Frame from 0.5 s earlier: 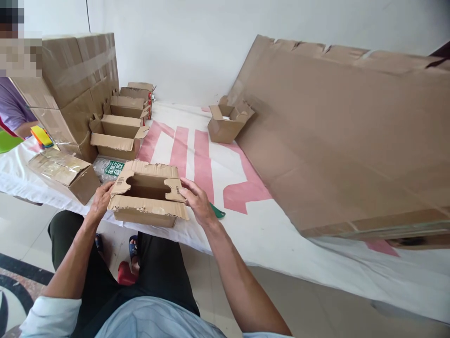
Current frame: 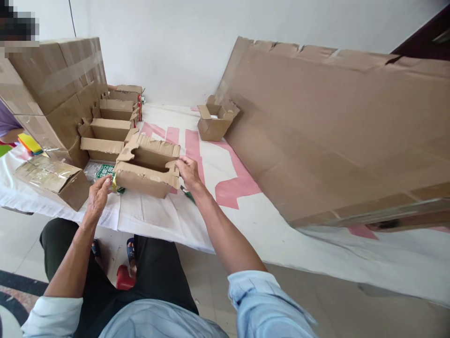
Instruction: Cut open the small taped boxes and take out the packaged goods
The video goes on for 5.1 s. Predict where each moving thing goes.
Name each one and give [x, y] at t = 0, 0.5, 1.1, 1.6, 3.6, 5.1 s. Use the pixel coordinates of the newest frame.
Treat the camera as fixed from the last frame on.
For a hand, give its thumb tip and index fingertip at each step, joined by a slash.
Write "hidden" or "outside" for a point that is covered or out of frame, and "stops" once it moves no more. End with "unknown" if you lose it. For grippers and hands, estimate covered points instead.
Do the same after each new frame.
green and yellow food packet: [103, 173] [103, 173] [103, 173] [103, 173] hidden [116, 143]
right hand: [174, 163]/[177, 165] [187, 153]/[184, 158] [181, 178]/[178, 181] stops

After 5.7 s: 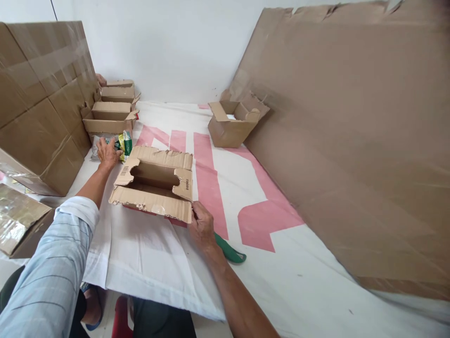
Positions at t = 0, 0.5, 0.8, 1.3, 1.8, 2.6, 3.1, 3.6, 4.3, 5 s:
empty cardboard box with torn flaps: [155, 184] [152, 184] [152, 185] [149, 181] [109, 156] [104, 137] [104, 143] [98, 151] stops
green and yellow food packet: [112, 146] [112, 146] [113, 140] [129, 132] [129, 132] [129, 132] [129, 132] hidden hidden hidden
small cardboard box with shiny tape: [20, 223] [20, 223] [20, 223] [20, 223] [20, 223] [20, 223] [20, 223] [20, 223] [105, 256] [116, 260]
left hand: [122, 151]/[117, 141] [114, 158]/[116, 146] [116, 152]/[114, 142] [129, 165]/[130, 156] [102, 169]/[109, 168] [100, 147]/[98, 141] [90, 162]/[95, 136] outside [62, 256]/[66, 231] [65, 259]/[74, 241]
right hand: [187, 206]/[186, 215] [184, 206]/[184, 214] [183, 206]/[180, 209] [181, 205]/[176, 199] [175, 205]/[170, 200] [175, 206]/[168, 205] [173, 207]/[168, 205] [176, 213]/[171, 209] [175, 214]/[171, 213] [160, 238]/[156, 230]

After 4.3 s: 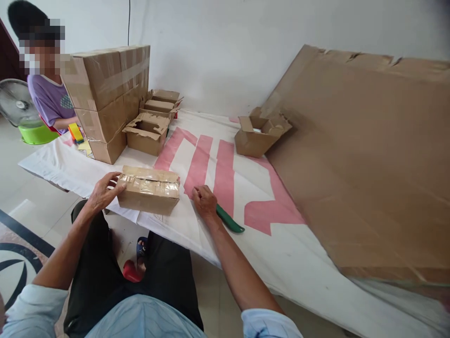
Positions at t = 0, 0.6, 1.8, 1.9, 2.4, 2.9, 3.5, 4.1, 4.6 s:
small cardboard box with shiny tape: [148, 191] [155, 194] [156, 193] [156, 193] [156, 191] [157, 195] [154, 197] stops
green utility knife: [228, 219] [228, 219] [216, 205] [215, 205] [217, 205] [219, 206] [176, 190] [154, 182] [147, 180]
left hand: [125, 183]/[122, 175] [129, 182]/[128, 180] [135, 182]/[129, 184] [135, 182]/[130, 183] [136, 184]/[134, 176] [137, 192]/[138, 183] [134, 198]/[139, 184] stops
right hand: [195, 190]/[191, 190] [183, 196]/[179, 194] [209, 204]/[210, 200] [210, 206]/[211, 201] [215, 207]/[216, 206] [218, 197]/[217, 209] [175, 194]/[170, 193] [158, 184]/[151, 186] [149, 180]/[153, 187]

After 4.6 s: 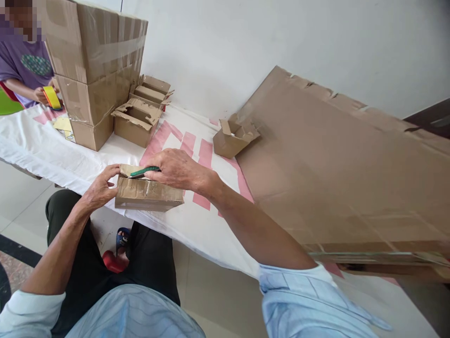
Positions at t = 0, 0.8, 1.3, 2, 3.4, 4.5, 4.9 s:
small cardboard box with shiny tape: [148, 190] [151, 187] [154, 188] [155, 186] [154, 180] [150, 181] [151, 182]
green utility knife: [143, 171] [186, 174] [195, 175] [201, 201] [233, 213] stops
left hand: [122, 188]/[130, 174] [122, 183]/[128, 170] [127, 183]/[132, 168] [134, 183]/[136, 171] [134, 174]/[128, 155] [131, 177]/[129, 157] [132, 180]/[131, 158]
right hand: [144, 171]/[147, 179] [183, 174]/[187, 178] [194, 174]/[190, 178] [201, 206]/[198, 200] [183, 194]/[186, 181] [174, 176]/[167, 173] [173, 178]/[169, 182]

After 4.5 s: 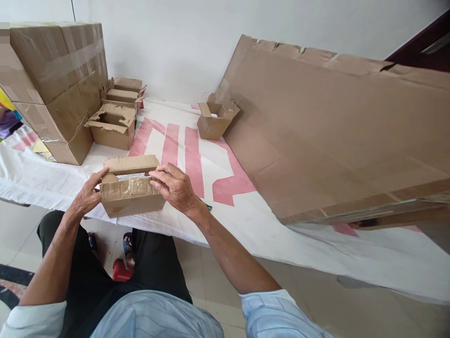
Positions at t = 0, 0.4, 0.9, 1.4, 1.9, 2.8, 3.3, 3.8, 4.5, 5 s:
left hand: [113, 189]/[110, 169] [114, 192]/[111, 169] [114, 191]/[111, 169] [115, 190]/[111, 169] [117, 198]/[110, 169] [117, 199]/[113, 171] [119, 200]/[118, 178] [118, 198]/[120, 186] [125, 198]/[119, 194] [123, 198]/[116, 191]
right hand: [152, 179]/[145, 177] [152, 181]/[149, 185] [153, 181]/[160, 189] [154, 205]/[160, 210] [145, 210]/[141, 200] [157, 192]/[151, 191] [149, 191]/[148, 189] [157, 181]/[148, 187] [151, 191]/[149, 188] [147, 191]/[146, 186]

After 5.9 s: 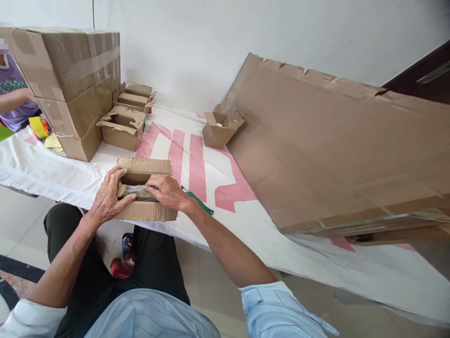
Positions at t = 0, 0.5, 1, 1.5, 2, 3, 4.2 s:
small cardboard box with shiny tape: [144, 191] [146, 195] [157, 198] stops
white Super Meal pouch: [140, 192] [166, 163] [161, 180] [149, 164] [164, 160] [146, 138] [142, 136]
left hand: [134, 194]/[127, 172] [133, 193]/[131, 182] [143, 189]/[144, 152] [136, 153]/[130, 154] [137, 162]/[131, 156] [136, 155]/[126, 151] [130, 149]/[124, 146]
right hand: [146, 188]/[145, 194] [178, 151]/[180, 161] [156, 167]/[155, 168] [169, 155]/[149, 166] [165, 152]/[167, 155] [152, 146]/[157, 151] [147, 145]/[151, 147]

